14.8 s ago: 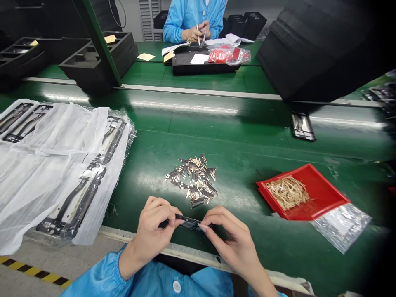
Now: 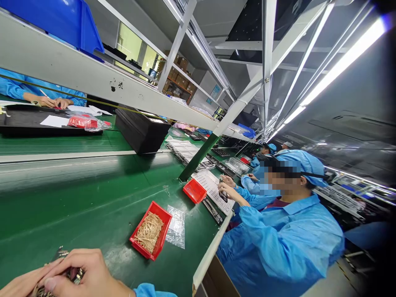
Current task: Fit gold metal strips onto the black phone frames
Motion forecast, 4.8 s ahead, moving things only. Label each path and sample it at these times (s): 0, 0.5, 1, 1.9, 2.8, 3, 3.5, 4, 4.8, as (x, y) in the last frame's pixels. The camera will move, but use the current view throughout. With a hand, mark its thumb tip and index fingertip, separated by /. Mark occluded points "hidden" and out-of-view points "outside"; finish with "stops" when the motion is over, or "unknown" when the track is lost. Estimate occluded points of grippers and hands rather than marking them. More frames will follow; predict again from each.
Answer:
right hand: (35, 287)/(40, 282) (107, 244)/(99, 246) (105, 290)/(96, 282) outside outside outside outside outside outside

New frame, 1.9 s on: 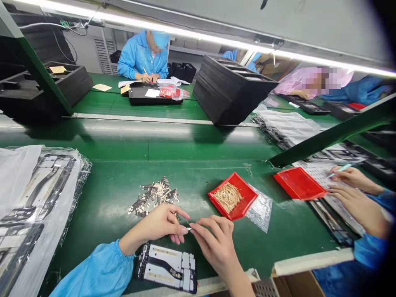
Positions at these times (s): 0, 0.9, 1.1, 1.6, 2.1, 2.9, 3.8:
black phone frame: (167, 267) (174, 266) (173, 266) (176, 266) (185, 276) (187, 271) (180, 269)
small black and gold strip: (188, 227) (182, 253) (182, 253) hidden hidden hidden hidden
left hand: (193, 234)/(190, 221) (158, 284)/(169, 247) (159, 285)/(169, 246) (163, 288)/(170, 258) outside/(172, 264) (180, 294)/(174, 253) (167, 261)/(168, 248)
right hand: (197, 228)/(192, 226) (187, 252)/(186, 259) (187, 254)/(186, 259) (189, 256)/(188, 250) (191, 261)/(188, 265) (193, 257)/(190, 259) (193, 258)/(189, 263)

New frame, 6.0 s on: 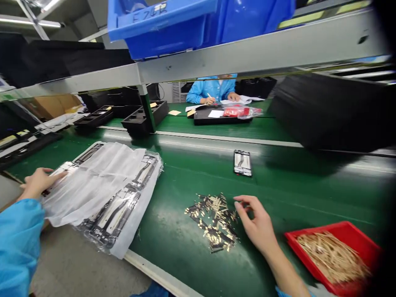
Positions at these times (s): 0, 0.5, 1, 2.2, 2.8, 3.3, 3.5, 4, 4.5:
small black and gold strip: hidden hidden (209, 234) (199, 236) (230, 273) (230, 278) (230, 277) (215, 258) (211, 255)
right hand: (238, 204)/(236, 201) (222, 209)/(219, 211) (213, 236)/(213, 244) (264, 260)/(256, 258) (244, 282)/(231, 269) (324, 275)/(313, 261) (253, 278)/(242, 270) (219, 258)/(219, 265) (218, 259)/(216, 260)

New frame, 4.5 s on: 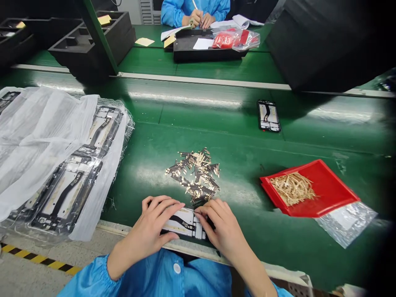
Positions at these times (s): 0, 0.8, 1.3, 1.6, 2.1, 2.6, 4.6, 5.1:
black phone frame: (181, 223) (193, 235) (193, 235) (187, 224) (187, 226) (189, 227) (238, 107) (238, 107)
black phone frame: (6, 101) (6, 101) (6, 101) (6, 101) (6, 101) (6, 101) (6, 113) outside
left hand: (175, 234)/(182, 207) (183, 244)/(193, 212) (188, 248)/(194, 213) (180, 215)/(181, 207) (174, 221)/(176, 239) (169, 222)/(184, 227) (8, 113)/outside outside
right hand: (199, 212)/(197, 212) (210, 218)/(205, 218) (213, 219)/(209, 221) (212, 221)/(206, 225) (204, 226)/(204, 226) (203, 228)/(195, 227) unknown

